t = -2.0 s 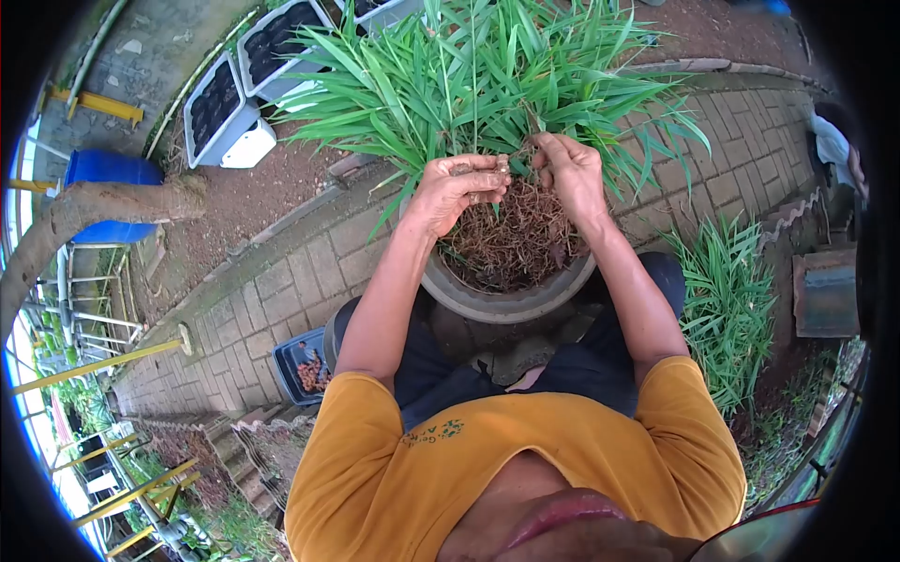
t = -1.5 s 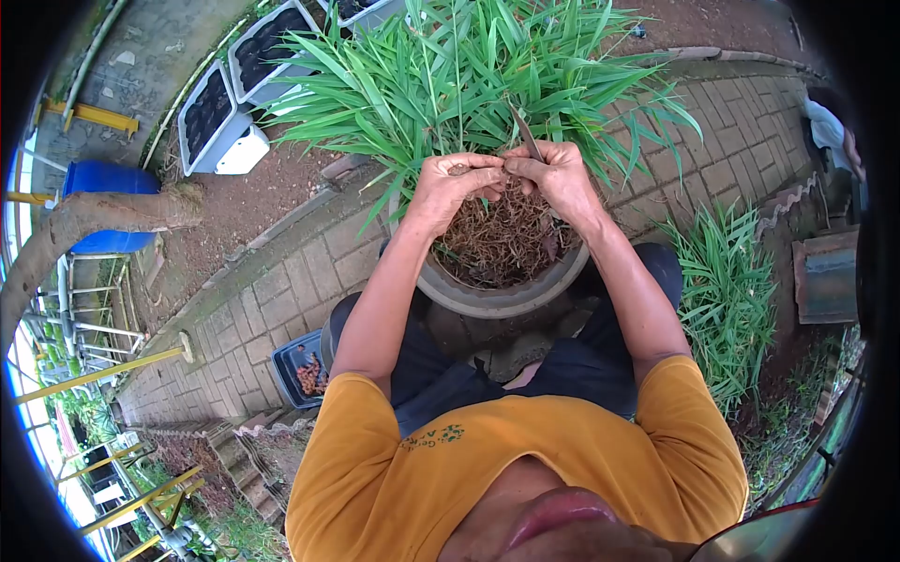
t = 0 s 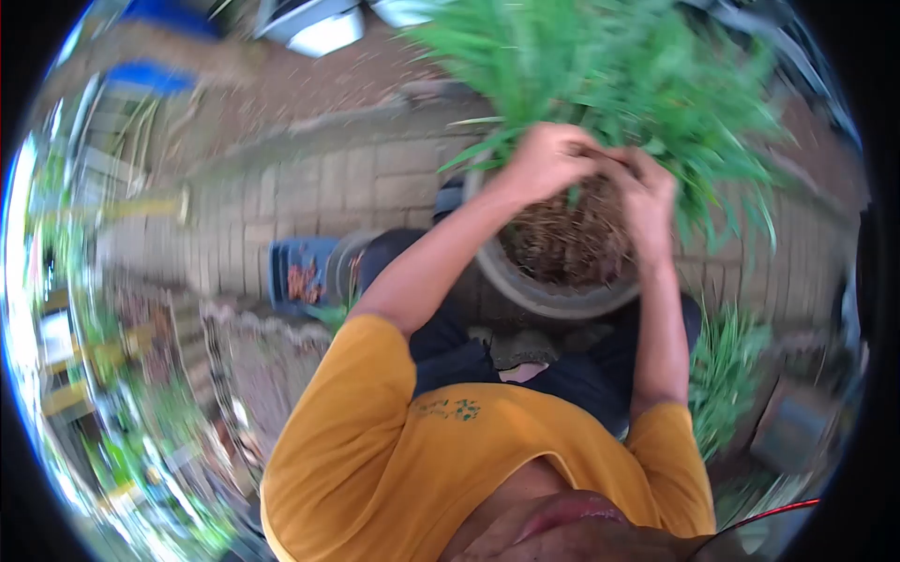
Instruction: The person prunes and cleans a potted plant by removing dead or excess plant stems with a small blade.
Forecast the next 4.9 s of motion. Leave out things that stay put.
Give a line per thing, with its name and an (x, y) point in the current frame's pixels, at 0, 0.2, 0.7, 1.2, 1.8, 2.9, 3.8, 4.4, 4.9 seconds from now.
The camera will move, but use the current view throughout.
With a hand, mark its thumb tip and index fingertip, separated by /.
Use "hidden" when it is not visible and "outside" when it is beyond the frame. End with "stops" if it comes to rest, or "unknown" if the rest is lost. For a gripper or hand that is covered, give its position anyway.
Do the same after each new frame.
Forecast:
small knife: hidden (637, 140) (616, 203) (607, 166) (617, 160) (652, 145) (637, 161) (646, 137) (635, 116)
small ginger rhizome piece: (596, 152) (562, 136) hidden hidden hidden hidden hidden hidden hidden
small ginger rhizome piece: hidden hidden hidden (520, 151) (600, 137) (639, 155) (625, 131) (615, 136) (609, 137)
left hand: (598, 165)/(600, 153) (574, 155)/(566, 144) (271, 271)/(277, 272) (499, 117)/(534, 110) (596, 117)/(609, 130) (635, 157)/(642, 137) (620, 157)/(627, 118) (619, 158)/(619, 116) (606, 156)/(612, 121)
right hand: (609, 161)/(604, 155) (612, 153)/(608, 154) (593, 211)/(594, 200) (620, 208)/(612, 165) (631, 182)/(638, 146) (664, 172)/(655, 148) (651, 189)/(647, 148) (650, 168)/(653, 142) (644, 144)/(630, 130)

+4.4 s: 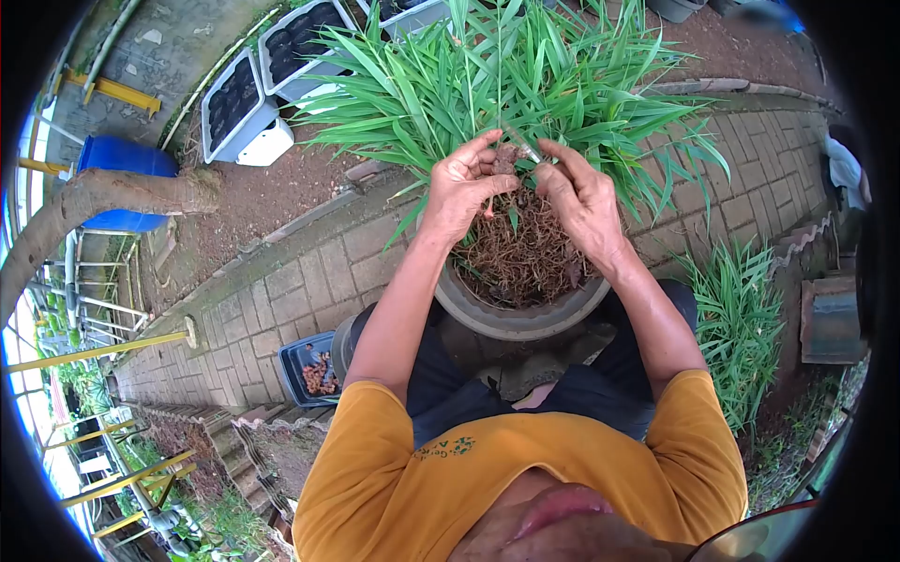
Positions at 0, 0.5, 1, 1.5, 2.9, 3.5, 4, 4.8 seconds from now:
small knife: (527, 148) (514, 132) hidden hidden (528, 221) (514, 183) (534, 179) (527, 172)
small ginger rhizome piece: (505, 159) (501, 163) (452, 180) hidden hidden hidden hidden hidden
long-stemmed ginger shoot with rhizome: hidden hidden hidden hidden (461, 136) (390, 161) (389, 168) (402, 174)
left hand: (514, 178)/(503, 138) (503, 181)/(500, 146) (435, 190)/(433, 167) (280, 353)/(265, 345) (509, 173)/(510, 151) (506, 174)/(503, 155) (521, 166)/(513, 152) (528, 177)/(521, 172)
right hand: (541, 174)/(538, 147) (530, 153)/(517, 146) (503, 158)/(498, 155) (501, 193)/(505, 191) (549, 244)/(560, 186) (532, 203)/(533, 166) (546, 201)/(542, 170) (545, 193)/(540, 182)

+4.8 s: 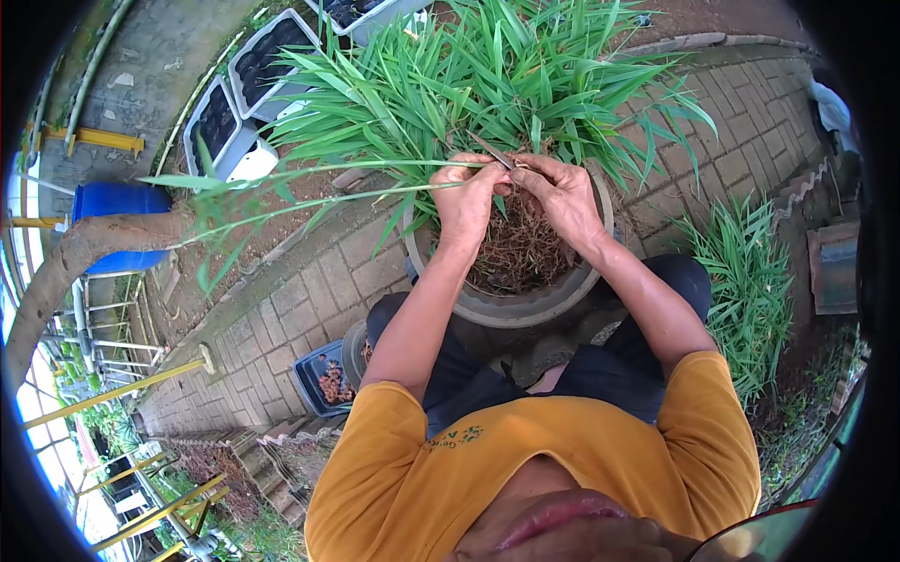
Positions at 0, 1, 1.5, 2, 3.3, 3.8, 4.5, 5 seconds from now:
small knife: (499, 156) (501, 146) (505, 150) (508, 144) (518, 170) (565, 172) (504, 183) (577, 110)
long-stemmed ginger shoot with rhizome: (373, 178) (371, 182) (358, 186) (361, 212) (438, 169) (433, 154) (469, 143) (535, 153)
left hand: (501, 161)/(493, 157) (470, 149)/(468, 137) (484, 156)/(486, 147) (465, 167)/(469, 150) (498, 157)/(505, 149) (516, 176)/(518, 170) (515, 268)/(507, 254) (517, 233)/(529, 228)
right hand: (520, 175)/(515, 164) (513, 145)/(495, 132) (515, 146)/(501, 148) (523, 150)/(510, 128) (535, 190)/(535, 156) (563, 157)/(555, 156) (497, 203)/(514, 190) (551, 132)/(551, 120)

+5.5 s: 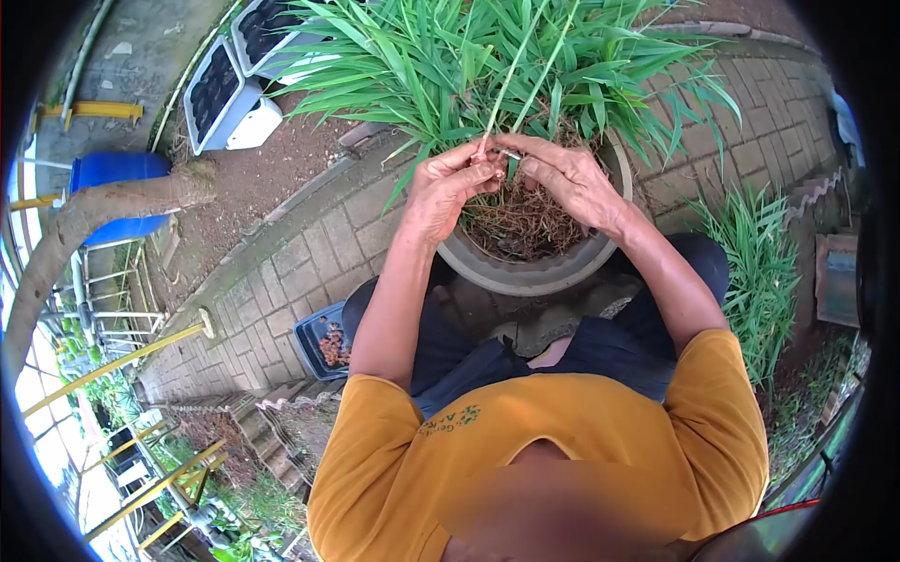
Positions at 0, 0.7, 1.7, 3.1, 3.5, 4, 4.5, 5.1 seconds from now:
small knife: (509, 153) (453, 167) (731, 319) hidden hidden hidden hidden (541, 206)
long-stemmed ginger shoot with rhizome: (515, 77) (482, 68) (521, 192) (539, 336) (416, 380) (383, 349) (399, 340) hidden
left hand: (488, 166)/(492, 142) (461, 172)/(467, 148) (523, 266)/(524, 258) (494, 414)/(506, 407) (426, 396)/(433, 390) (383, 322)/(378, 312) (406, 328)/(405, 321) (371, 330)/(359, 321)
right hand: (527, 166)/(507, 142) (479, 175)/(471, 155) (723, 344)/(729, 342) (609, 218)/(609, 209) (798, 233)/(802, 230) (738, 346)/(745, 337) (753, 322)/(752, 326) (527, 217)/(543, 212)

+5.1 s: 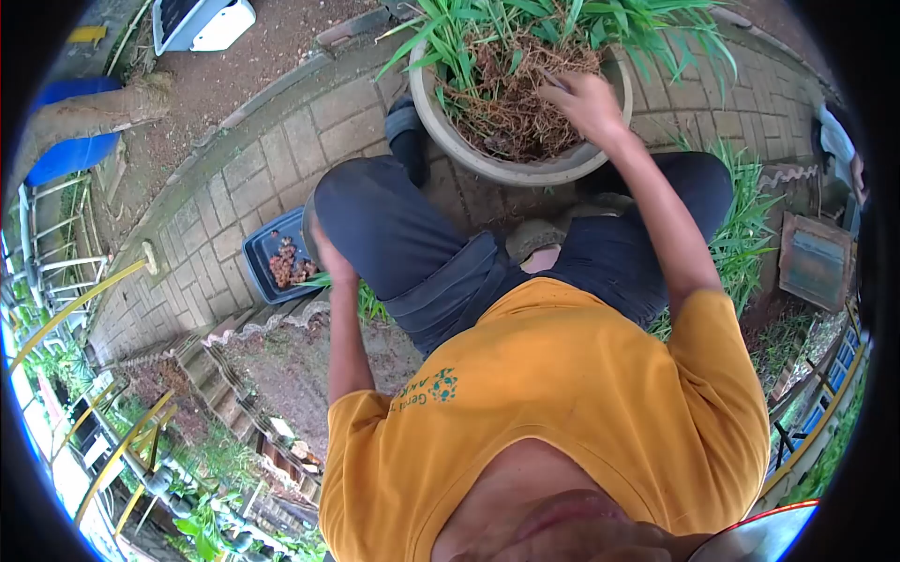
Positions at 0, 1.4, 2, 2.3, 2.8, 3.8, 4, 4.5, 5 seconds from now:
small knife: (558, 83) (625, 45) (636, 8) outside outside (583, 11) (581, 11) (577, 0) outside
leafy ginger clump with root ball: (541, 35) (539, 16) (557, 0) outside outside outside stops
short ginger shoot with roots: hidden hidden hidden hidden (552, 10) outside outside (562, 7) (542, 15)
left hand: (337, 227)/(323, 219) (494, 67)/(486, 63) (571, 33)/(569, 44) (536, 27)/(536, 29) (541, 22)/(545, 26) (533, 6)/(546, 13) (538, 6)/(553, 12) (557, 25)/(564, 34) (535, 20)/(532, 18)
right hand: (544, 88)/(557, 91) (619, 52)/(617, 48) (617, 26)/(614, 28) outside/(557, 7) outside outside outside outside (593, 4)/outside

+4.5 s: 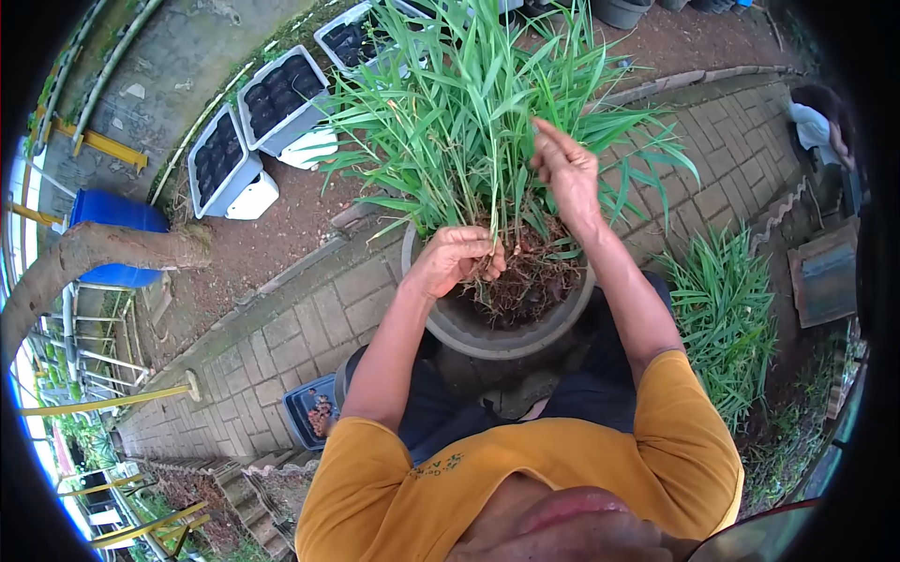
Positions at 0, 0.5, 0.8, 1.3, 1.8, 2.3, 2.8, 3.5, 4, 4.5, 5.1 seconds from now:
small knife: (504, 206) (497, 199) (498, 189) (510, 168) (522, 145) (527, 194) (726, 355) (465, 395) (479, 377) hidden hidden
short ginger shoot with roots: (494, 218) (487, 218) (490, 219) (485, 221) (498, 212) (514, 272) (371, 350) (373, 395) (394, 404) (305, 434) (391, 402)
left hand: (490, 240)/(500, 243) (481, 226)/(481, 222) (485, 229)/(483, 223) (479, 242)/(482, 241) (484, 249)/(489, 246) (500, 303)/(507, 306) (402, 377)/(409, 350) (425, 386)/(433, 372) (456, 384)/(452, 365) (334, 418)/(329, 414) (413, 404)/(412, 387)
right hand: (536, 143)/(529, 129) (516, 209)/(512, 160) (517, 202)/(520, 164) (553, 135)/(549, 128) (539, 159)/(528, 156) (547, 218)/(540, 194) (747, 341)/(738, 336) (477, 419)/(467, 369) (491, 388)/(478, 351) (727, 313)/(722, 311) (718, 337)/(713, 339)

